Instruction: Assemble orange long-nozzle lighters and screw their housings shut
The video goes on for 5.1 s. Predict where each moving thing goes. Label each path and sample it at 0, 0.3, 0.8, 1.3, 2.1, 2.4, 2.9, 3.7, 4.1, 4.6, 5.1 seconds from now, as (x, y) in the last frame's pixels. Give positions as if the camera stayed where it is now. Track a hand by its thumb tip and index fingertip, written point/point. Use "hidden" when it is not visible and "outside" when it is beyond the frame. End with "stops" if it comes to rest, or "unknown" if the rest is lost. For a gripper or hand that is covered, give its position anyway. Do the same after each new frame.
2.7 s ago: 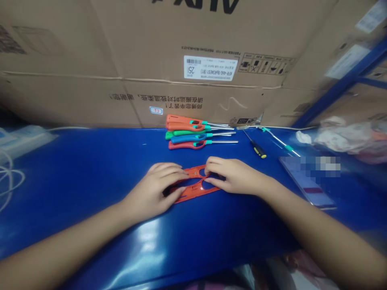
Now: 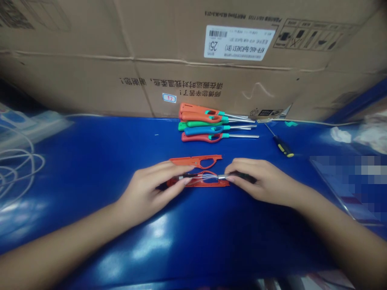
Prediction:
metal nozzle with teal collar and wires: (233, 176) (237, 180) (242, 178) (235, 180) (237, 184) (238, 183) (235, 186) (234, 188) stops
left hand: (186, 180)/(194, 170) (187, 180)/(196, 173) (193, 183)/(203, 177) (195, 182)/(201, 176) (195, 188)/(203, 182) (195, 187)/(202, 181) (196, 187)/(202, 181) (197, 186)/(203, 181) (196, 183)/(201, 178) (194, 187)/(201, 182) (193, 189)/(199, 186)
right hand: (230, 179)/(225, 179) (231, 186)/(229, 184) (236, 181)/(232, 184) (236, 183)/(234, 185) (225, 185)/(232, 189) (225, 185)/(229, 188) (224, 185)/(216, 187) (218, 195)/(217, 194) (218, 189)/(216, 190) (217, 192)/(216, 193) (217, 192)/(209, 192)

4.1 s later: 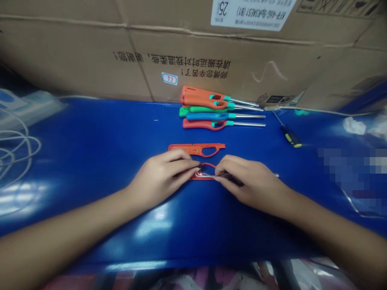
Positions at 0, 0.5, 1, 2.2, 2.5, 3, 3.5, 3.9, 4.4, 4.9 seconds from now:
orange lighter housing half: (197, 173) (197, 174) (197, 174) (194, 174) (195, 175) (194, 176) (195, 175) (195, 176) (199, 180) (201, 180)
metal nozzle with teal collar and wires: (235, 177) (235, 177) (236, 176) (235, 176) (236, 177) (235, 177) (237, 177) (237, 179) (239, 178) (245, 178)
left hand: (197, 171)/(202, 166) (195, 174)/(202, 170) (194, 177)/(201, 173) (191, 175)/(194, 174) (192, 174)/(194, 174) (193, 175)/(194, 176) (194, 174)/(192, 173) (192, 182)/(196, 175) (199, 185)/(208, 172) (201, 188)/(206, 180)
right hand: (219, 178)/(218, 178) (219, 180)/(217, 181) (219, 180)/(210, 180) (219, 180)/(211, 180) (219, 180)/(212, 180) (219, 181)/(212, 181) (219, 180)/(212, 180) (219, 180)/(213, 178) (220, 175)/(219, 179) (222, 175)/(220, 180)

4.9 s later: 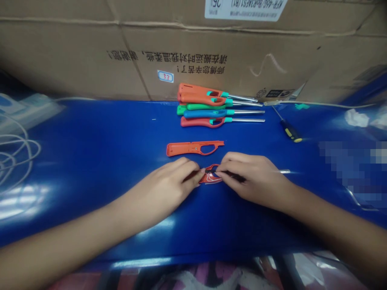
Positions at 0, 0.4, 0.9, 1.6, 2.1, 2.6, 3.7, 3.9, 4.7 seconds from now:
orange lighter housing half: (200, 178) (199, 179) (196, 175) (194, 174) (195, 174) (195, 173) stops
metal nozzle with teal collar and wires: (243, 175) (243, 175) (239, 169) stops
teal plastic trigger: (301, 106) (301, 106) (301, 106) (301, 106) (301, 106) (301, 106) (301, 106) (301, 106) (289, 102)
left hand: (199, 186)/(205, 178) (198, 185)/(205, 178) (194, 187)/(209, 179) (191, 187)/(208, 179) (192, 186)/(210, 177) (193, 186)/(209, 177) (191, 179)/(205, 169) (191, 180)/(209, 169) (188, 180)/(207, 173)
right hand: (221, 172)/(219, 177) (217, 173)/(216, 177) (227, 181)/(220, 180) (221, 186)/(227, 185) (222, 179)/(217, 177) (225, 178)/(219, 177) (241, 149)/(232, 144) (275, 123)/(266, 110) (280, 104)/(280, 102)

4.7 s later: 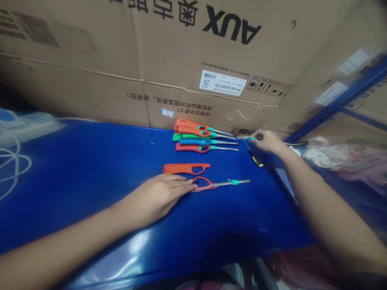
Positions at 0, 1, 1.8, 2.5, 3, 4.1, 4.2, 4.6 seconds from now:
orange lighter housing half: (190, 186) (190, 187) (188, 195) (186, 196) (185, 196) (188, 193) stops
metal nozzle with teal collar and wires: (230, 183) (230, 183) (230, 183) (230, 183) (230, 183) (216, 187) (217, 189) hidden
teal plastic trigger: (253, 139) (213, 172) (200, 189) stops
left hand: (183, 194)/(198, 188) (187, 192)/(195, 184) (188, 198)/(197, 191) (186, 200)/(195, 192) (186, 200)/(194, 192) (182, 202)/(199, 190) (180, 203)/(199, 191) (180, 204)/(199, 191)
right hand: (247, 139)/(248, 138) (217, 175)/(220, 176) (210, 188)/(209, 192) (211, 190)/(207, 195) (210, 192)/(205, 195) (213, 193)/(209, 194) (214, 195)/(209, 196) (214, 199)/(206, 197)

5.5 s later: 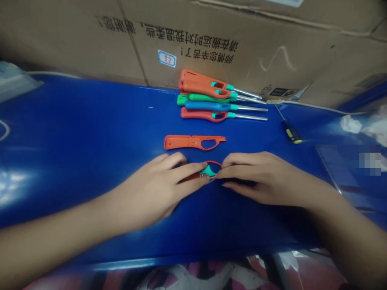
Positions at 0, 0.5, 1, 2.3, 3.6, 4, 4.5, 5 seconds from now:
orange lighter housing half: (195, 174) (196, 173) (196, 173) (197, 171) (201, 168) (202, 168) (198, 170) (198, 170)
clear lighter gas tank: hidden hidden hidden hidden hidden (275, 97) (228, 137) (202, 155)
left hand: (180, 188)/(213, 178) (185, 187)/(213, 178) (186, 185)/(211, 177) (184, 185)/(211, 174) (183, 173)/(208, 167) (186, 175)/(205, 169) (192, 172)/(202, 153) (194, 159)/(192, 158)
right hand: (230, 185)/(218, 182) (230, 185)/(224, 185) (232, 183)/(222, 183) (228, 179)/(225, 178) (251, 130)/(247, 131) (268, 106)/(271, 98) (235, 141)/(229, 138) (212, 173)/(215, 159)

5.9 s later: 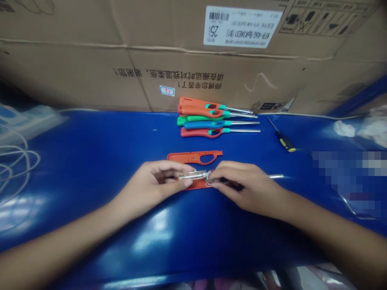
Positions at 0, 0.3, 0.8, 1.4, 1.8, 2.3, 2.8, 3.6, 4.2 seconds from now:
clear lighter gas tank: (193, 175) (194, 180) (192, 180) stops
left hand: (194, 183)/(195, 173) (196, 188)/(200, 178) stops

